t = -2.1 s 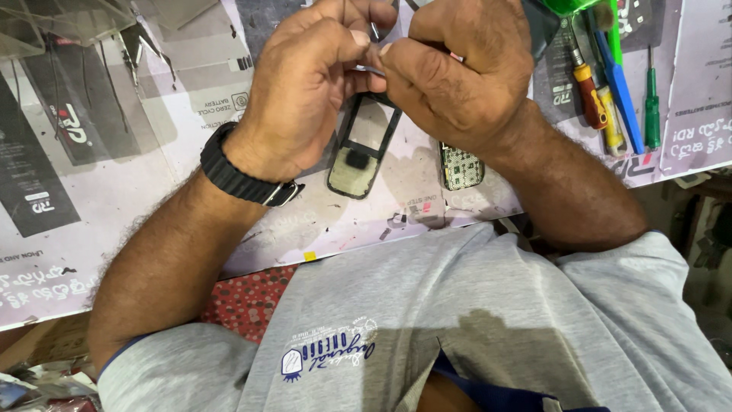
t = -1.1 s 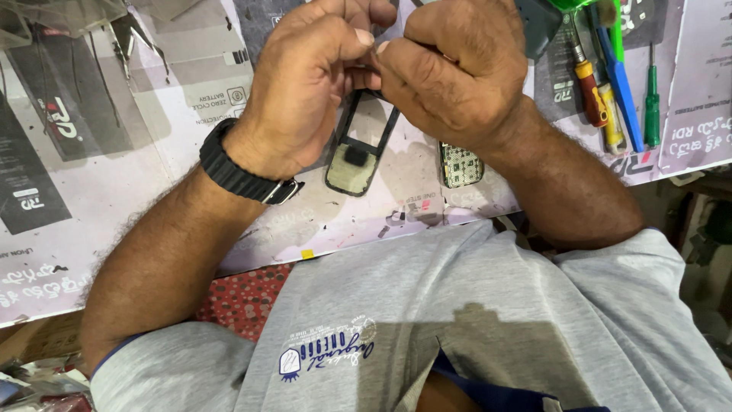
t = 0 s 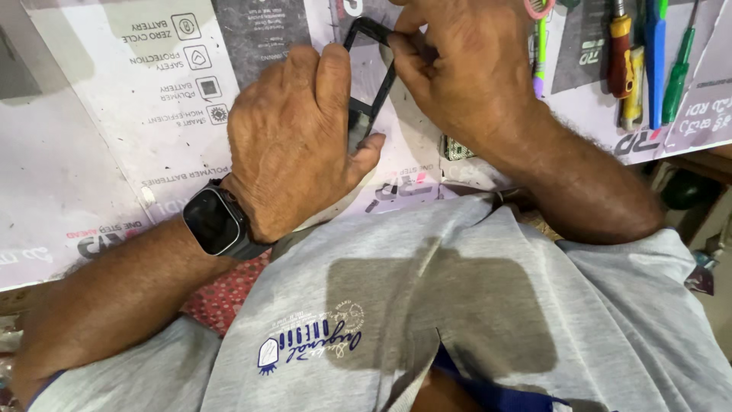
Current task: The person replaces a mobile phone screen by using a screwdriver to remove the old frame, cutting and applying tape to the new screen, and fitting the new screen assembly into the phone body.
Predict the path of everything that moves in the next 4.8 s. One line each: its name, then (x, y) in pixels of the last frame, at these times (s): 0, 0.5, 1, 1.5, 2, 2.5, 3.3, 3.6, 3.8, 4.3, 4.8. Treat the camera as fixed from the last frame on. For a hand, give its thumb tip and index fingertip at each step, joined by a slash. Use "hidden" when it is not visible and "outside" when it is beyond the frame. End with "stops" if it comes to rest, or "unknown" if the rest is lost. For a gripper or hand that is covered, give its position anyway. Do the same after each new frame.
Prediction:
black phone front frame: (364, 86) (354, 103) (345, 106) (335, 98) (332, 99) (327, 102) (318, 100) (319, 90) (312, 85) (315, 78) (353, 101)
small clear tape strip: hidden hidden hidden (405, 18) (348, 50) (334, 51) (322, 51) (327, 52) hidden hidden hidden
left hand: (374, 140)/(335, 55) (348, 86)/(335, 28) (350, 114)/(394, 73) (333, 102)/(382, 58) (330, 102)/(373, 56) (326, 96)/(363, 59) (324, 94)/(349, 51) (313, 86)/(333, 29) (309, 85)/(326, 20) (308, 78)/(318, 20) outside/(339, 2)
right hand: (397, 41)/(410, 31) (411, 39)/(425, 26) (397, 38)/outside (412, 37)/(419, 16) (364, 42)/(365, 45) (351, 43)/(351, 46) (330, 59)/(328, 43) (348, 71)/(346, 47) (341, 81)/(355, 23) (349, 86)/(379, 17) (389, 100)/(425, 27)

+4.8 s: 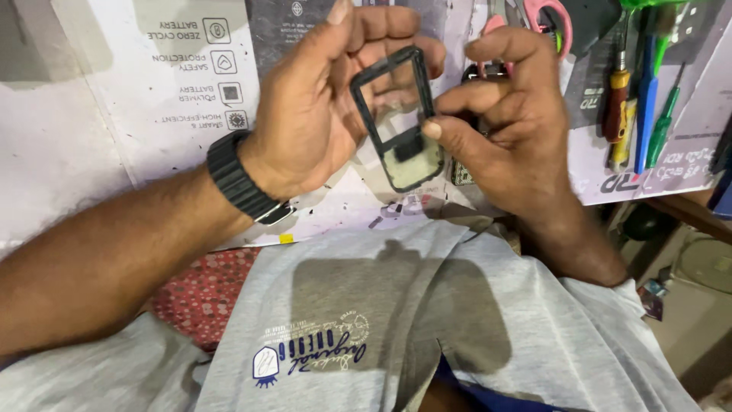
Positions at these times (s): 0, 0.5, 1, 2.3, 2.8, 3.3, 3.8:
black phone front frame: (398, 120) (420, 132) (415, 145) (413, 138) (404, 137) stops
small clear tape strip: hidden hidden hidden (467, 124) (434, 127) (421, 123) (426, 137)
left hand: (331, 9)/(408, 27) (358, 129)/(405, 39) (373, 148)/(420, 82) (364, 145)/(398, 81) (366, 141)/(391, 102) (382, 145)/(370, 126) (354, 149)/(402, 89)
right hand: (432, 124)/(482, 63) (456, 132)/(509, 57) (441, 141)/(468, 97) (505, 110)/(490, 130) (474, 119)/(458, 131) (450, 116)/(435, 129) (433, 150)/(446, 143)

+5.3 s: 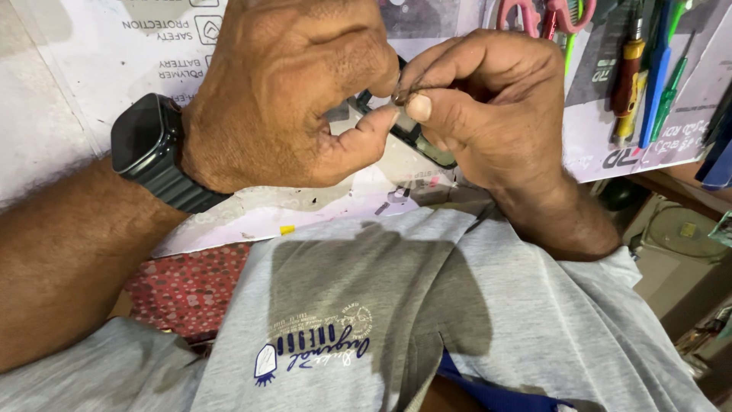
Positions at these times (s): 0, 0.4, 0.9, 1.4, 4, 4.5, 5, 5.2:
black phone front frame: (400, 120) (400, 120) (400, 120) (399, 115) (395, 68) (396, 67) (400, 72) (400, 72)
left hand: (373, 110)/(360, 93) (365, 97)/(356, 97) (361, 100)/(359, 99) (354, 117)/(380, 61) (372, 106)/(367, 41) (368, 103)/(375, 37) (373, 105)/(377, 33) (374, 107)/(378, 34)
right hand: (424, 99)/(429, 88) (419, 103)/(424, 94) (414, 97)/(430, 91) (415, 99)/(432, 101) (396, 77)/(399, 88) (385, 82)/(394, 92) (386, 84)/(397, 98) (392, 83)/(399, 94)

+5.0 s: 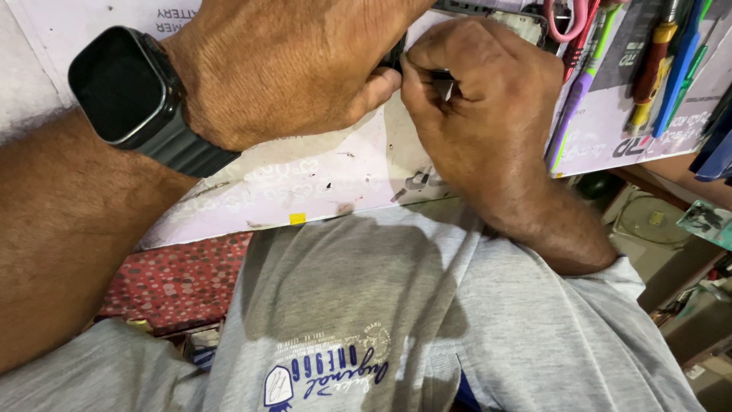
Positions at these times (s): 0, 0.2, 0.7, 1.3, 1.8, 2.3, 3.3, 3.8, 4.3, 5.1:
black phone front frame: (432, 46) (432, 46) (434, 42) (431, 44) (460, 63) (468, 47) (484, 14) outside (490, 11) (478, 12)
left hand: (396, 81)/outside (397, 84)/outside (400, 84)/(413, 5) (400, 75)/outside (400, 95)/(434, 5) (394, 75)/outside outside/(373, 11) outside outside/(362, 2) outside
right hand: (417, 58)/(431, 75) (424, 58)/(434, 71) (422, 60)/(447, 61) (409, 60)/(444, 58) (453, 113)/(489, 14) (460, 98)/(500, 18) (431, 69)/outside (476, 40)/(561, 8) (647, 12)/outside (534, 19)/outside

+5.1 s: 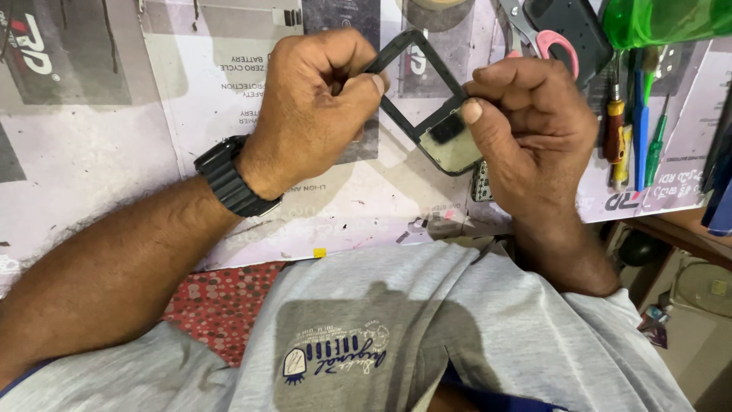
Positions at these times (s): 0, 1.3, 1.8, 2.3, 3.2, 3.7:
black phone front frame: (431, 103) (425, 104) (430, 97) (426, 103) (406, 108) (403, 126)
left hand: (377, 78)/(361, 102) (377, 75)/(363, 99) (378, 74)/(381, 89) (385, 68)/(388, 88) (370, 66)/(375, 87) (375, 84)/(376, 92)
right hand: (470, 103)/(488, 77) (461, 106)/(478, 95) (468, 101)/(489, 93) (463, 114)/(480, 96) (631, 149)/(642, 139) (468, 165)/(491, 151)

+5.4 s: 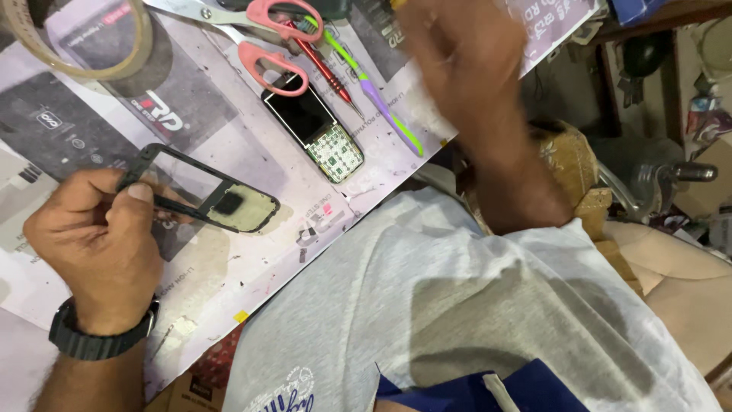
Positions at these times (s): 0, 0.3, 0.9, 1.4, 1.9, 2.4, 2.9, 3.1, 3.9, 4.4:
black phone front frame: (206, 190) (204, 190) (207, 191) (206, 173) (165, 195) (160, 184) (153, 177) stops
green utility knife: hidden hidden hidden (236, 108) (225, 159) (238, 163) (216, 163) (212, 163) (211, 166) (215, 170)
left hand: (136, 178)/(151, 183) (141, 181)/(158, 191) (140, 182)/(157, 189) (146, 153)/(155, 172) (105, 179)/(117, 209) (112, 178)/(114, 207) (106, 176)/(114, 196) stops

